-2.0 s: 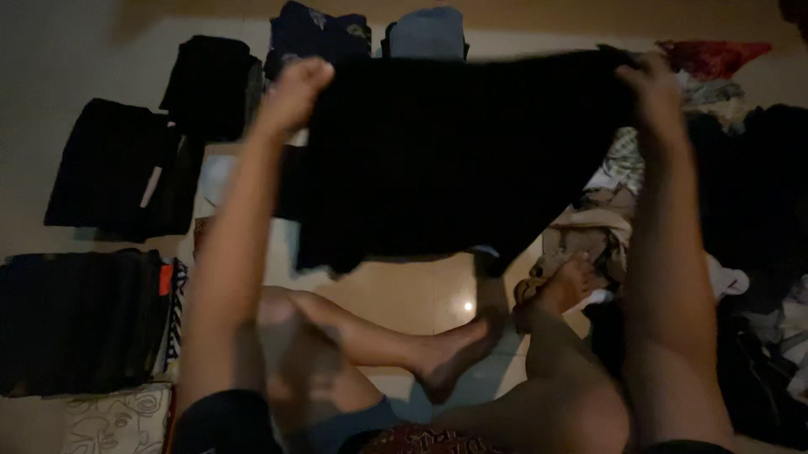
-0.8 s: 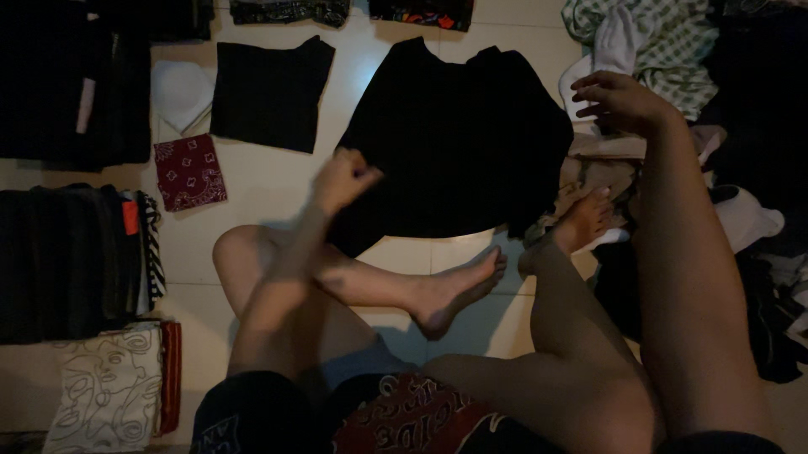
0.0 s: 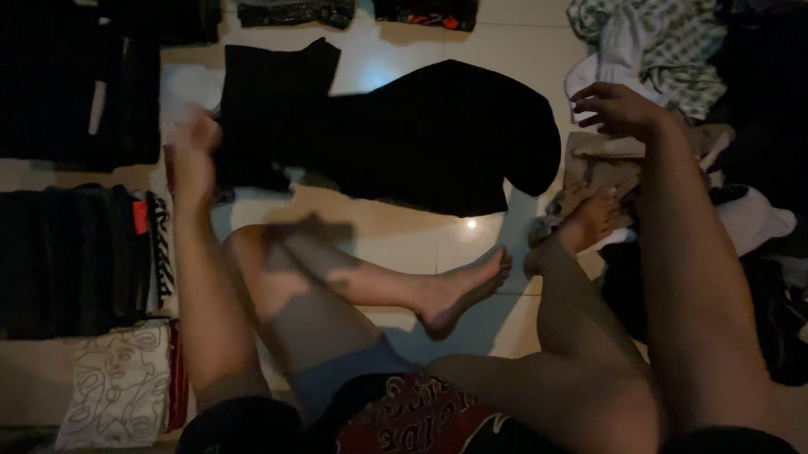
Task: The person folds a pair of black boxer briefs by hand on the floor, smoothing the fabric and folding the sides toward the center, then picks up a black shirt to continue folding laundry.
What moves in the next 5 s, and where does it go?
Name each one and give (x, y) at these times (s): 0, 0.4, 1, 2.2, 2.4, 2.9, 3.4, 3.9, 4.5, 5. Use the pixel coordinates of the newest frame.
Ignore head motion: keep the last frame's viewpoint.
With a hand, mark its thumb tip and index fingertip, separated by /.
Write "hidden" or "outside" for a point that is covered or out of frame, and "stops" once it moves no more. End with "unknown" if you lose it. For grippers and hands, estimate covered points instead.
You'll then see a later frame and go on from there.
black shirt with white neck label: (410, 139) (411, 149) (404, 149) (393, 170) (390, 179) (380, 191) (383, 179) (348, 95) (434, 126) (433, 136)
left hand: (198, 112)/(216, 121) (304, 164)/(293, 153) (390, 98)/(369, 78) (461, 177)/(445, 173) (483, 220)/(465, 197) (445, 258)/(442, 238) (320, 223)/(297, 223) (119, 40)/outside outside (317, 38)/outside
right hand: (577, 103)/(575, 98) (554, 134)/(552, 129) (552, 133)/(550, 136) (518, 129)/(519, 119) (492, 132)/(478, 103) (394, 181)/(388, 167) (438, 24)/(440, 17) outside outside (620, 50)/outside

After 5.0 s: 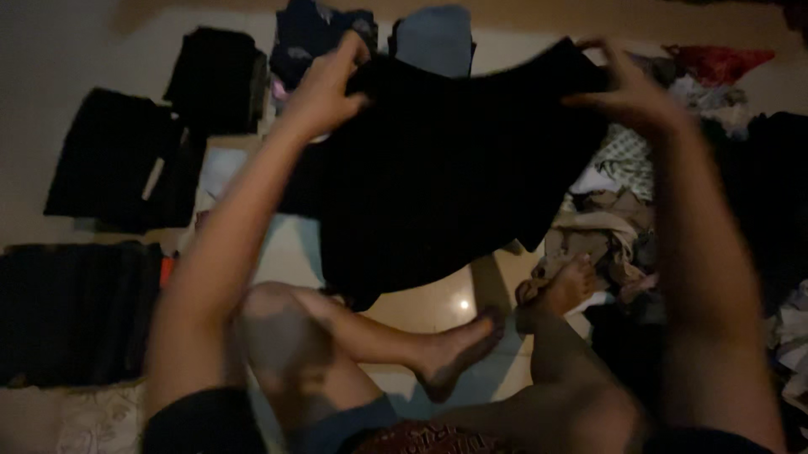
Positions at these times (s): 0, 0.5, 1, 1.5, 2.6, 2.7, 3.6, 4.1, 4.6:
black shirt with white neck label: (442, 170) (445, 212) (446, 204) (457, 206) (520, 48) (512, 46) (512, 45) (511, 81) (524, 73)
left hand: (363, 96)/(362, 48) (386, 225)/(373, 206) (381, 202)/(366, 192) (411, 159)/(401, 153) outside/(350, 13) outside outside outside outside
right hand: (575, 110)/(590, 54) (522, 160)/(527, 160) (530, 150)/(531, 153) (555, 141)/(547, 153) outside unknown

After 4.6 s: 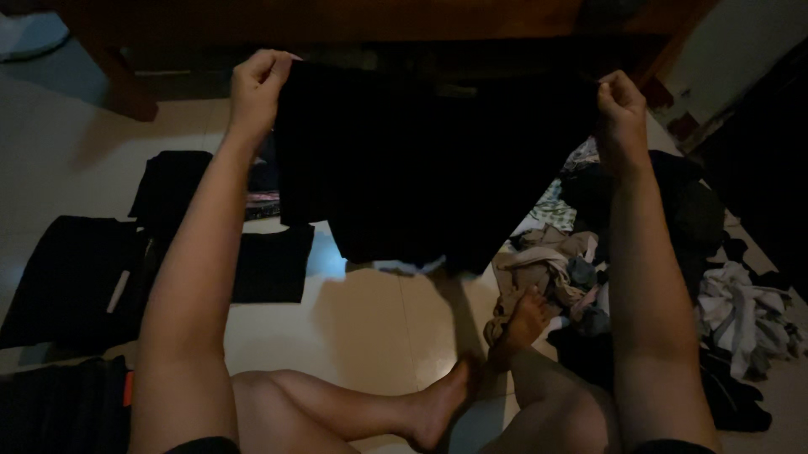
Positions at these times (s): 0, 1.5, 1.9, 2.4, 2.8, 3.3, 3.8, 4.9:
black shirt with white neck label: (429, 164) (429, 205) (467, 252) (468, 250) (449, 246) (441, 262) (414, 262) (385, 263)
left hand: (287, 55)/(291, 70) (325, 119)/(326, 121) (446, 214)/(455, 197) (443, 213)/(442, 217) (407, 187)/(409, 194) (410, 200)/(418, 205) (366, 193)/(372, 198) (442, 227)/(429, 191)
right hand: (599, 82)/(594, 90) (564, 103)/(559, 112) (495, 148)/(496, 161) (537, 138)/(535, 150) (528, 167)/(522, 171) (494, 206)/(490, 213) (445, 231)/(450, 227) (434, 264)/(434, 235)

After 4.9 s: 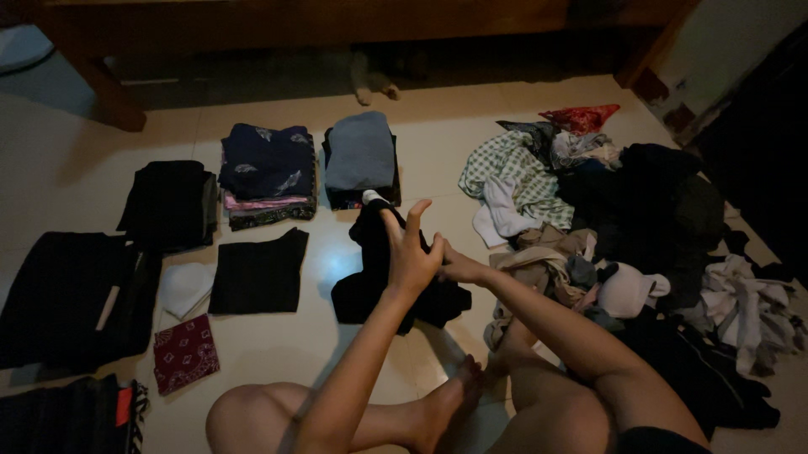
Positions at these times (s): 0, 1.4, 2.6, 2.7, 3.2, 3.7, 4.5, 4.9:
black shirt with white neck label: (383, 271) (388, 270) (450, 154) (447, 132) (436, 126) (420, 207) (401, 229) (400, 315)
left hand: (439, 236)/(426, 200) (443, 242)/(431, 205) (330, 106)/(331, 69) (294, 91)/(304, 69) (213, 51)/(219, 28) (275, 122)/(272, 134) (397, 171)/(403, 168) (385, 234)/(383, 214)
right hand: (431, 271)/(431, 241) (438, 235)/(436, 221) (627, 91)/(628, 92) (637, 86)/(637, 79) (652, 57)/(653, 36) (615, 110)/(611, 125) (436, 251)/(436, 237) (405, 299)/(420, 287)

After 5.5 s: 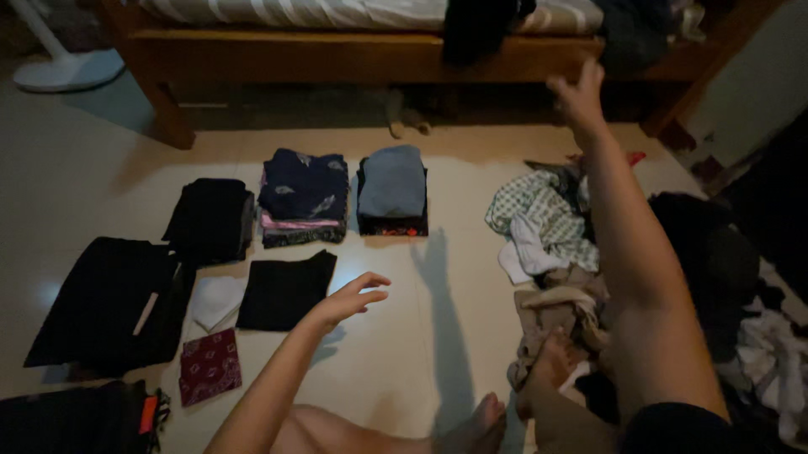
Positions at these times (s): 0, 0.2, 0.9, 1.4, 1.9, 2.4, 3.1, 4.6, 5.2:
black shirt with white neck label: (480, 28) (477, 52) hidden hidden hidden hidden hidden hidden hidden
black boxer briefs with gray trim: (747, 430) (747, 430) (747, 430) (747, 430) (747, 420) (518, 250) (475, 289) (409, 309) (427, 295)
plain black garment: hidden hidden hidden hidden hidden (781, 417) (745, 432) (602, 311) (602, 311)
left hand: (384, 295)/(387, 285) (404, 304)/(407, 296) (416, 356)/(422, 353) (436, 338)/(442, 337) (489, 350)/(494, 352) (490, 308)/(485, 303) (497, 297)/(483, 305) (319, 296)/(324, 298) (393, 323)/(381, 307)
right hand: (551, 84)/(574, 60) (543, 207)/(548, 188) (567, 316)/(587, 290) (682, 333)/(722, 332) (765, 416)/(771, 435) (544, 321)/(543, 301) (673, 419)/(707, 405) (504, 278)/(463, 231) (438, 245)/(430, 236)

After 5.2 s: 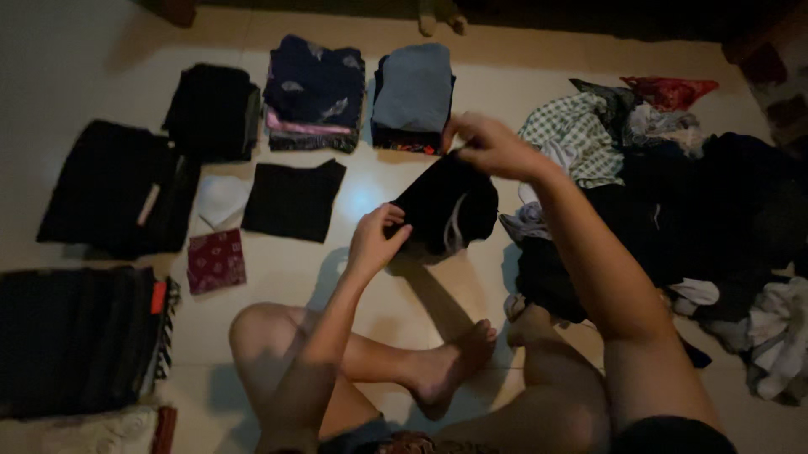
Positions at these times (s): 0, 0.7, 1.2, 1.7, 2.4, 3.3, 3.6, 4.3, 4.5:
black boxer briefs with gray trim: (444, 206) (500, 211) (495, 223) (466, 230) (455, 245) (425, 200) (433, 202) (437, 250) (443, 247)
left hand: (406, 230)/(395, 214) (445, 153)/(439, 142) (478, 195)/(464, 172) (461, 221)/(454, 202) (424, 203)/(435, 198) (515, 198)/(495, 200) (398, 162)/(400, 157) (428, 222)/(429, 200) (429, 241)/(429, 225)
right hand: (463, 154)/(455, 143) (503, 191)/(499, 193) (500, 205)/(496, 190) (456, 187)/(462, 184) (451, 211)/(440, 193) (417, 192)/(403, 189) (422, 196)/(411, 192) (433, 224)/(422, 204) (446, 205)/(436, 182)

